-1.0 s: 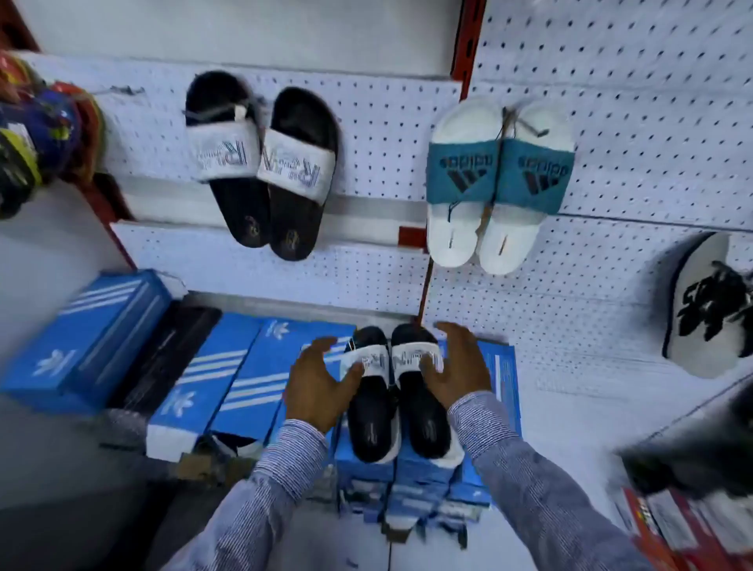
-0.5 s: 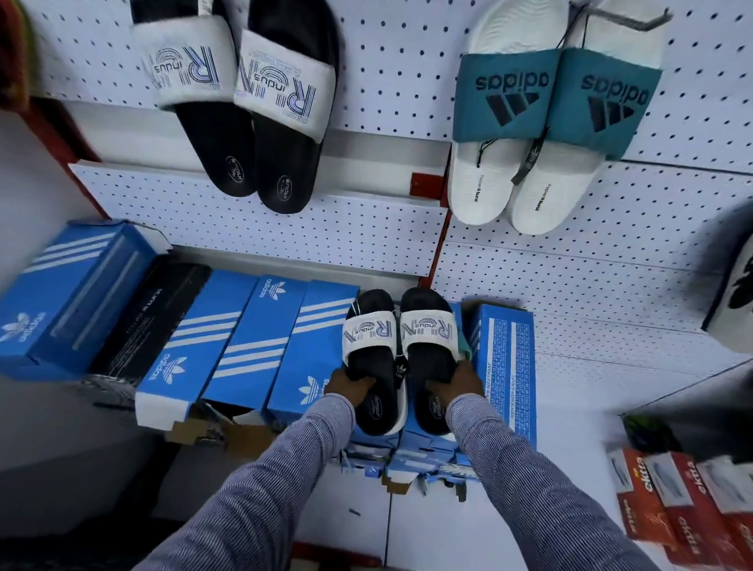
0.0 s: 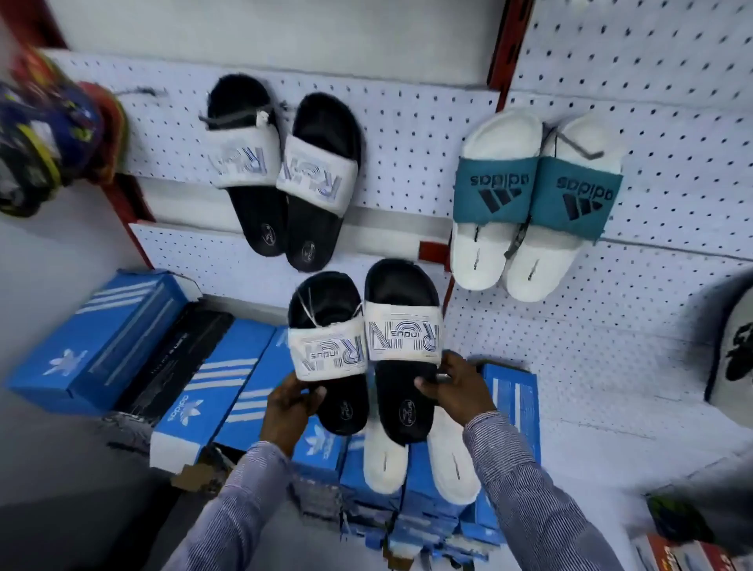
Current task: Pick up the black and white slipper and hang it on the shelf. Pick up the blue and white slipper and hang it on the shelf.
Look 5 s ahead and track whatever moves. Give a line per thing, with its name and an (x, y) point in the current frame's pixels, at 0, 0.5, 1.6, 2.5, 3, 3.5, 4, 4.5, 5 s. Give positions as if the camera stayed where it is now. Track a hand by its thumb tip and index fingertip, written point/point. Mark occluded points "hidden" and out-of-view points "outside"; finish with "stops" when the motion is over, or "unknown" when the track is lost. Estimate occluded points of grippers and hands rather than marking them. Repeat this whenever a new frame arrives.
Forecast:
pair of black and white slippers: (367, 350) (228, 188) (264, 189) stops
pair of teal and white Adidas slippers: (419, 438) (419, 438) (419, 438) (416, 416) (420, 392) (525, 270) (595, 197) (556, 230) (587, 224)
left hand: (318, 398)/(319, 376) (165, 242)/(164, 219) (215, 235)/(191, 217) (388, 448)/(364, 440) (378, 424)/(376, 423) (425, 313)/(420, 299) (490, 232)/(481, 229) (478, 271)/(444, 220) (509, 247)/(522, 153)
right hand: (412, 385)/(420, 362) (301, 242)/(313, 219) (315, 250)/(338, 222) (423, 454)/(476, 443) (457, 432)/(468, 426) (546, 350)/(565, 321) (603, 269)/(611, 258) (574, 287)/(628, 241) (581, 250)/(613, 162)

